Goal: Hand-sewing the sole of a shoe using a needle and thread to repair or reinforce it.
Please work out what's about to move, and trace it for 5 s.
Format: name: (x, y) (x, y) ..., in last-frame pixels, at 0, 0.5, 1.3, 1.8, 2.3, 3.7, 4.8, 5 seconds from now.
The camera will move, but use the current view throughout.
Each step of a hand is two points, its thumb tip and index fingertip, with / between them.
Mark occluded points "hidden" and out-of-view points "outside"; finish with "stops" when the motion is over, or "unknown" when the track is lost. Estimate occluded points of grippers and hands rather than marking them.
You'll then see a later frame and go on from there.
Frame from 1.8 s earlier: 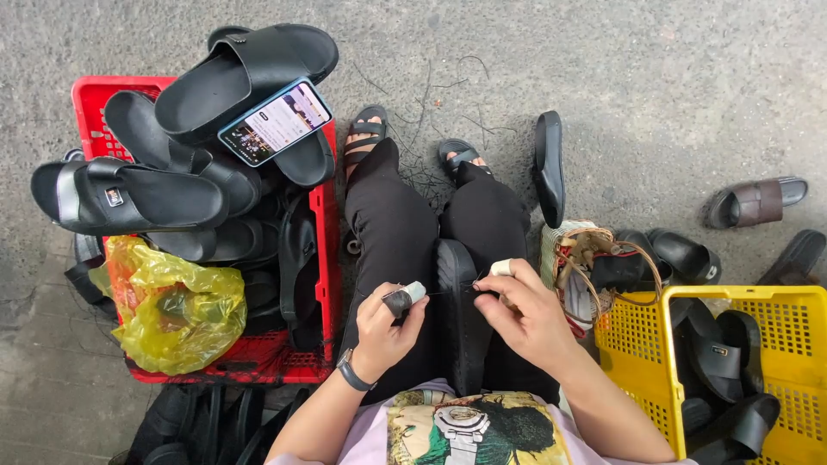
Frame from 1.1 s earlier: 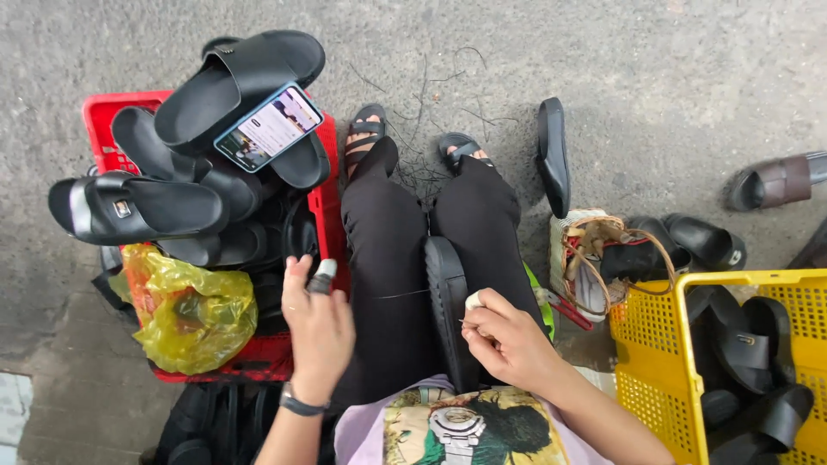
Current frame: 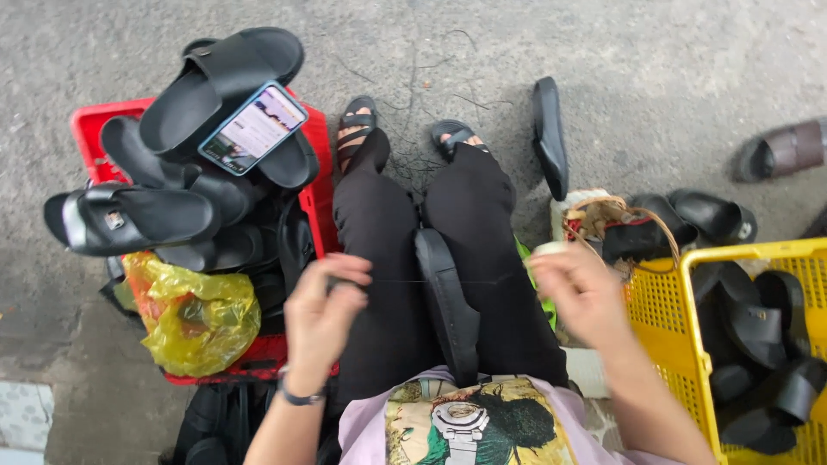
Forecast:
black slide sandal: (448, 305) (467, 314) (450, 311) (450, 311) (450, 311) (450, 311) (421, 313) (425, 292)
wooden-handled sewing awl: (556, 278) hidden hidden hidden hidden hidden (501, 349) (493, 345)
red thread snips: (568, 292) (573, 289) (487, 310) (460, 282) (459, 282) (574, 296) (574, 308) (574, 308)
black sewing thread: (411, 280) (378, 269) (369, 272) (360, 276) (360, 277) hidden hidden hidden
left hand: (370, 286)/(366, 282) (474, 281)/(461, 285) (437, 283)/(433, 277) (436, 284)/(434, 277) (437, 281)/(436, 276) (418, 272)/(405, 264) (443, 463)/outside (415, 392)/(417, 384)
right hand: (538, 268)/(529, 260) (574, 300)/(570, 288) (482, 312)/(469, 292) (469, 288)/(460, 261) (466, 288)/(462, 269) (574, 312)/(575, 296) (492, 333)/(465, 283) (456, 353)/(456, 293)

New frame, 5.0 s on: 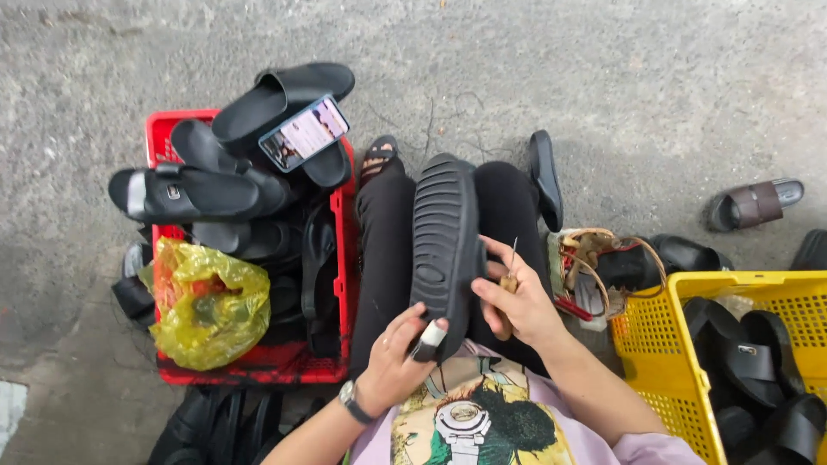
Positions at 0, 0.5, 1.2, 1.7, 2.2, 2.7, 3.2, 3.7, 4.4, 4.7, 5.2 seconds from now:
black slide sandal: (446, 256) (458, 280) (467, 284) (467, 291) (463, 303) stops
wooden-handled sewing awl: (509, 280) (498, 314) (494, 365) (489, 373) (487, 386) (489, 396) (478, 405) (474, 392) (502, 388) (486, 369) (510, 379)
black sewing thread: hidden hidden (379, 312) (379, 334) (379, 361) (387, 383) (387, 387) (388, 389) (390, 393) (395, 379) (403, 360)
left hand: (435, 337)/(439, 320) (470, 366)/(440, 298) (476, 374)/(450, 312) (473, 384)/(451, 321) (463, 417)/(446, 376) (464, 430)/(458, 413) (460, 427)/(460, 411) (455, 413)/(454, 395) (458, 429)/(463, 426) (435, 370)/(434, 357) (456, 372)/(448, 356)
right hand: (477, 283)/(477, 240) (475, 319)/(482, 281) (509, 373)/(479, 352) (482, 379)/(471, 360) (487, 396)/(480, 365) (483, 410)/(490, 406) (478, 406)/(465, 396) (469, 392)/(465, 388) (493, 379)/(488, 380) (480, 377)/(482, 365) (521, 384)/(498, 360)

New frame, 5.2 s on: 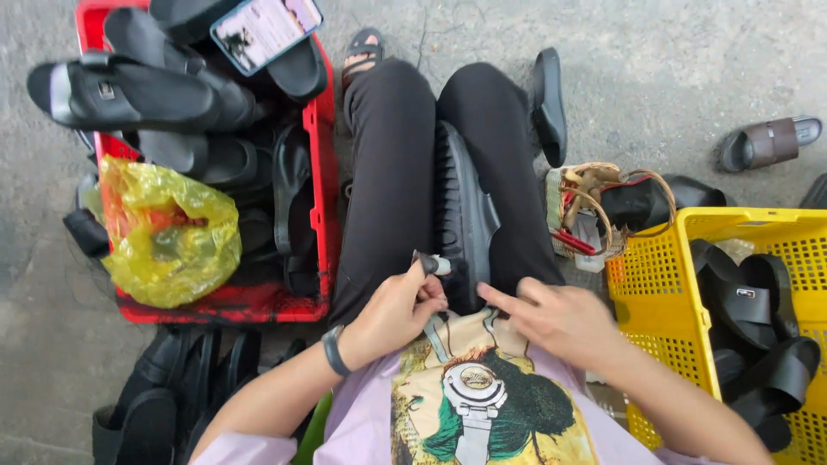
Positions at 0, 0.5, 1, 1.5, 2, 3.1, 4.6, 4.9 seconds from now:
wooden-handled sewing awl: (507, 305) (530, 286) (551, 268) (497, 295) (488, 294) (511, 310) outside (498, 303)
left hand: (445, 300)/(435, 283) (306, 224)/(305, 222) (275, 252)/(252, 242) (325, 271)/(328, 258) (462, 297)/(447, 240) (472, 306)/(454, 315) (477, 305)/(466, 229) (474, 321)/(452, 243)
right hand: (519, 311)/(494, 284) outside (568, 281)/(552, 257) (512, 308)/(483, 284) (498, 302)/(470, 277) (523, 318)/(496, 291) outside (499, 314)/(484, 278)

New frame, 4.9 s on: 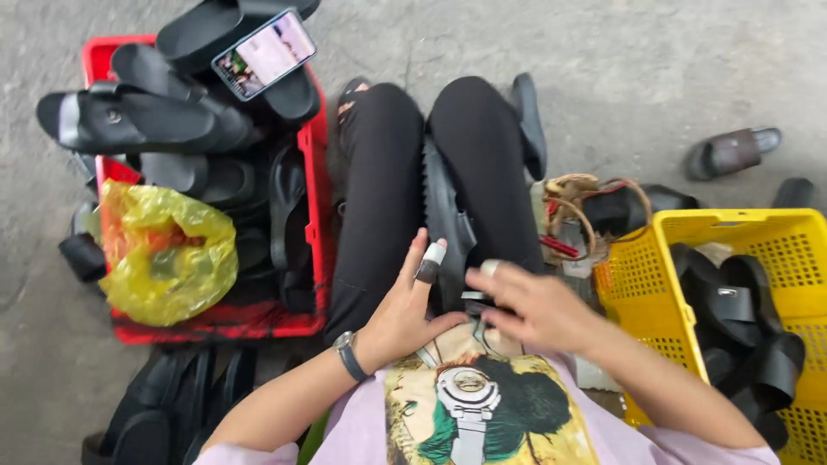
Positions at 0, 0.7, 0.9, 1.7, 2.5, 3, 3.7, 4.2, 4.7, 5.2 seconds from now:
wooden-handled sewing awl: (488, 298) (512, 316) (500, 320) (506, 318) (481, 287) (476, 291) (502, 299) (501, 291) (501, 283) (482, 277)
black sewing thread: hidden hidden hidden hidden (355, 226) (351, 233) (373, 275) hidden hidden hidden
left hand: (467, 317)/(443, 243) (409, 319)/(413, 334) (400, 263)/(434, 277) (418, 230)/(427, 260) (452, 297)/(437, 247) (450, 294)/(424, 277) (460, 296)/(450, 307) (443, 304)/(416, 302) (414, 155)/(419, 200) (446, 286)/(429, 237)
right hand: (490, 309)/(474, 275) (498, 322)/(489, 287) (489, 320)/(479, 314) (500, 326)/(485, 312) (498, 295)/(465, 276) (476, 299)/(468, 280) (516, 308)/(497, 298) (697, 243)/(673, 226) (487, 294)/(472, 288) (497, 288)/(468, 268)

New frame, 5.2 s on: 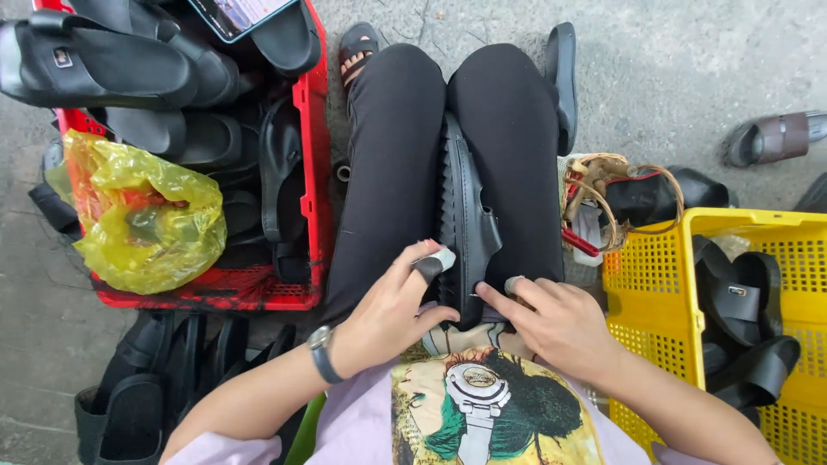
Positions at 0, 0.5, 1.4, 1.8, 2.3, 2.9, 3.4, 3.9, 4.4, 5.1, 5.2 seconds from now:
wooden-handled sewing awl: (498, 301) (486, 297) (501, 320) (519, 299) (510, 302) (491, 286) (487, 290) (506, 298) (577, 268) (499, 283) (494, 282)
black sewing thread: hidden hidden (370, 284) (367, 267) (365, 247) (361, 222) (350, 276) (374, 276) (390, 262) (418, 237) (353, 210)
left hand: (457, 309)/(442, 255) (453, 316)/(433, 303) (460, 331)/(450, 333) (447, 309)/(436, 320) (410, 151)/(413, 191) (465, 293)/(450, 243) (442, 295)/(441, 278) (472, 305)/(446, 319) (449, 304)/(421, 311) (358, 168)/(359, 157) (411, 246)/(419, 205)
right hand: (513, 314)/(483, 289) (483, 306)/(480, 287) (517, 327)/(497, 315) (550, 316)/(517, 273) (505, 297)/(487, 287) (496, 314)/(478, 281) (483, 299)/(480, 278) (524, 307)/(508, 298) (600, 291)/(580, 254) (521, 286)/(484, 269) (521, 286)/(481, 268)

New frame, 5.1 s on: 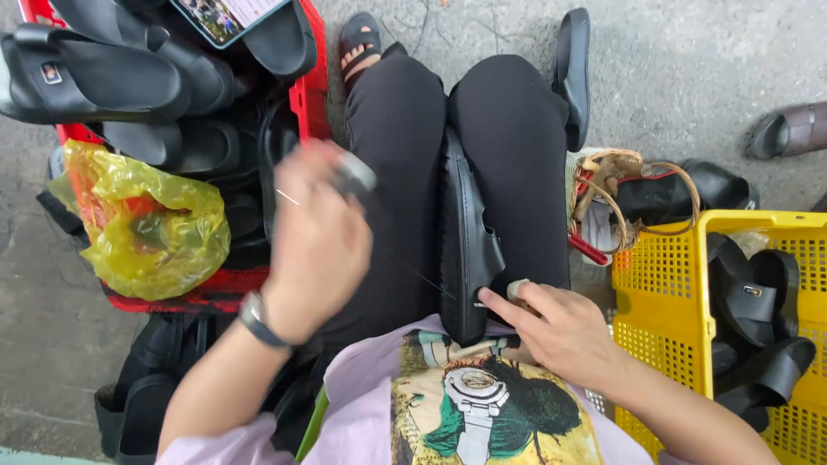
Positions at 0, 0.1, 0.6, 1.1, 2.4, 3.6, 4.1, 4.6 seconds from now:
black sewing thread: (416, 273) (351, 241) (368, 250) hidden (351, 288) hidden hidden hidden
left hand: (354, 201)/(355, 190) (411, 276)/(418, 235) (462, 308)/(443, 258) (448, 311)/(439, 294) (466, 341)/(440, 314) (463, 311)/(447, 246) (465, 324)/(426, 307) (458, 309)/(444, 294)
right hand: (524, 311)/(487, 294) (524, 312)/(483, 294) (506, 312)/(483, 294) (491, 323)/(480, 301) unknown

